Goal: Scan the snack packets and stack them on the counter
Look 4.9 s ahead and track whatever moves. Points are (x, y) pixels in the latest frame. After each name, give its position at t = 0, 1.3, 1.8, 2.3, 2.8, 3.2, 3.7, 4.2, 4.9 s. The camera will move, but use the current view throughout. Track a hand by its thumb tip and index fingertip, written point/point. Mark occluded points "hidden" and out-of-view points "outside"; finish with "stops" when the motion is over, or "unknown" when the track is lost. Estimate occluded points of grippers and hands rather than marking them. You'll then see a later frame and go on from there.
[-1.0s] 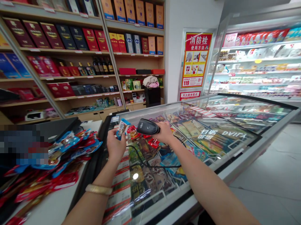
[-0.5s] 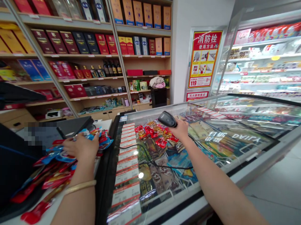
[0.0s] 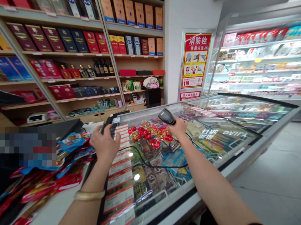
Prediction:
black barcode scanner: (167, 117) (166, 118) (149, 133) (148, 134) (157, 124) (163, 121) (169, 117) (170, 115) (163, 120)
red snack packet: hidden (132, 132) (120, 131) (120, 132) (69, 129) hidden hidden hidden hidden
red snack packet: hidden hidden hidden hidden hidden hidden (165, 137) (168, 133) (139, 140)
left hand: (117, 132)/(111, 125) (131, 133)/(129, 131) (116, 131)/(111, 129) (117, 131)/(112, 130) (72, 133)/(72, 127) (74, 138)/(65, 133) (159, 141)/(161, 134) (171, 138)/(171, 134) (135, 140)/(135, 145)
right hand: (167, 123)/(169, 121) (168, 124)/(169, 122) (153, 137)/(151, 131) (152, 139)/(150, 133) (160, 130)/(160, 126) (163, 127)/(165, 124) (170, 122)/(172, 120) (170, 121)/(172, 119) (165, 126)/(167, 123)

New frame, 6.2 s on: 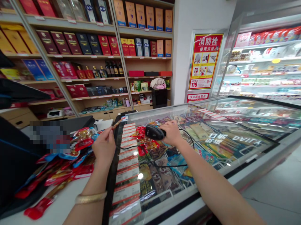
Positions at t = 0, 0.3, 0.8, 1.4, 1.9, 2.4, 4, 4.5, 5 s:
black barcode scanner: (155, 133) (157, 131) (165, 122) (164, 122) (165, 122) (158, 126) (165, 119) stops
red snack packet: (116, 124) (82, 133) hidden hidden hidden hidden hidden hidden hidden
small red snack packet: (142, 151) (142, 151) (142, 151) (146, 149) (143, 146) (123, 133) hidden hidden hidden
red snack packet: hidden hidden hidden hidden hidden hidden hidden (148, 133) (135, 129)
left hand: (110, 131)/(111, 128) (92, 134)/(91, 131) (138, 137)/(136, 131) (147, 151)/(148, 141) (148, 150)/(149, 142) (127, 136)/(125, 132) (119, 131)/(113, 121) (144, 143)/(147, 131) (139, 133)/(137, 134)
right hand: (160, 137)/(157, 132) (162, 136)/(159, 131) (168, 128)/(168, 124) (168, 129)/(168, 125) (167, 129)/(168, 124) (157, 135)/(157, 131) (164, 126)/(167, 124) (167, 126)/(170, 123) (167, 126)/(169, 124)

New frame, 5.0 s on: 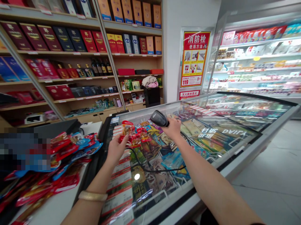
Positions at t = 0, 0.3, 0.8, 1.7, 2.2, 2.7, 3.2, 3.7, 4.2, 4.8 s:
black barcode scanner: (159, 119) (152, 126) (147, 132) (153, 128) (155, 124) (155, 125) (149, 128) (141, 137) (144, 135) (148, 131)
red snack packet: (126, 131) (123, 131) (125, 133) (58, 141) hidden hidden hidden hidden hidden hidden
red snack packet: hidden hidden hidden hidden (134, 141) (133, 139) (120, 134) (120, 134) (108, 128) (57, 138)
left hand: (130, 135)/(128, 136) (127, 135)/(123, 134) (125, 135)/(121, 136) (75, 139)/(66, 136) (137, 144)/(135, 136) (134, 142)/(133, 144) (114, 132)/(114, 135) (115, 132)/(116, 134) (109, 134)/(114, 130) (56, 139)/(59, 137)
right hand: (160, 126)/(162, 123) (155, 132)/(154, 126) (152, 137)/(150, 131) (155, 133)/(156, 129) (158, 131)/(159, 126) (158, 131)/(158, 126) (152, 135)/(151, 129) (147, 142)/(144, 136) (148, 140)/(147, 134) (153, 136)/(150, 131)

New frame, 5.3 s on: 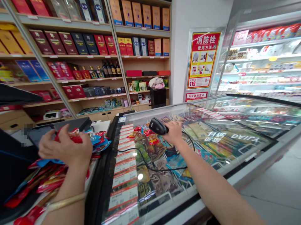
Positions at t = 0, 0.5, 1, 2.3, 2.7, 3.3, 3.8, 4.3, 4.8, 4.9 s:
black barcode scanner: (159, 127) (161, 124) (160, 125) (148, 137) (151, 134) (160, 125) (161, 123) (156, 127) (146, 140) (146, 140)
red snack packet: hidden (154, 140) (150, 137) (132, 133) (83, 126) hidden hidden hidden hidden hidden
red snack packet: hidden hidden hidden hidden hidden (133, 136) (137, 130) (128, 129) (128, 132) (129, 133)
left hand: (85, 133)/(74, 124) (157, 146)/(155, 135) (147, 145)/(150, 141) (129, 138)/(127, 135) (82, 130)/(84, 126) (60, 149)/(51, 141) (138, 136)/(136, 134) (122, 133)/(127, 132) stops
right hand: (162, 132)/(161, 128) (164, 130)/(165, 126) (163, 131)/(163, 126) (154, 140)/(152, 136) (154, 140)/(153, 134) (163, 131)/(163, 127) (164, 129)/(165, 125) (158, 133)/(159, 128) (153, 143)/(149, 138) (153, 144)/(149, 139)

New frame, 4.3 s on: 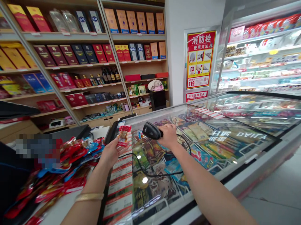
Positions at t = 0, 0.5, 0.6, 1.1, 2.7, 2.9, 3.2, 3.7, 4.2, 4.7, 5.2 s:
black barcode scanner: (152, 131) (142, 145) (142, 146) (146, 141) (161, 124) (159, 124) (157, 127) (144, 138) (147, 135) (149, 133) (150, 131)
red snack packet: (124, 135) (124, 138) (124, 139) (100, 130) hidden hidden hidden hidden hidden hidden hidden
clear and orange snack packet: hidden hidden hidden hidden (145, 135) (139, 144) (124, 142) (118, 141) (111, 138) (28, 175) (17, 195)
left hand: (119, 139)/(124, 138) (119, 141)/(123, 139) (119, 141)/(123, 139) (96, 142)/(100, 139) (145, 137)/(146, 131) (138, 148)/(141, 141) (124, 147)/(124, 148) (119, 147)/(117, 144) (108, 148)/(106, 141) (28, 180)/(31, 173) (38, 168)/(3, 166)
right hand: (155, 137)/(155, 132) (149, 148)/(145, 143) (149, 149)/(145, 143) (151, 147)/(148, 140) (163, 130)/(164, 126) (161, 131)/(163, 127) (159, 133)/(160, 130) (147, 145)/(148, 141) (149, 143)/(150, 138) (151, 140)/(152, 136) (152, 138)/(154, 135)

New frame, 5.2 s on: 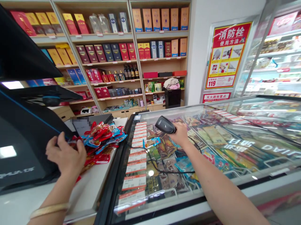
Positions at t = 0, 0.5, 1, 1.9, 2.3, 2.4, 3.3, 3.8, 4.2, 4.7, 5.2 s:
black barcode scanner: (165, 125) (165, 124) (166, 123) (157, 136) (160, 133) (160, 134) (162, 133) (160, 134) stops
clear and orange snack packet: (69, 154) (61, 169) (61, 169) (61, 169) (61, 169) (61, 169) hidden hidden hidden hidden hidden
blue-edged snack packet: (151, 142) (153, 142) (143, 133) (136, 131) (116, 129) (93, 132) (65, 158) (54, 170) stops
left hand: (81, 139)/(62, 133) (150, 147)/(151, 140) (140, 134)/(143, 135) (137, 134)/(136, 134) (117, 136)/(116, 132) (95, 140)/(93, 132) (60, 158)/(55, 150) (80, 166)/(62, 161) (57, 171)/(45, 166) (61, 183)/(53, 177) (80, 184)/(81, 178)
right hand: (166, 131)/(168, 129) (166, 131)/(167, 127) (166, 130)/(168, 126) (160, 142)/(159, 136) (164, 139)/(163, 134) stops

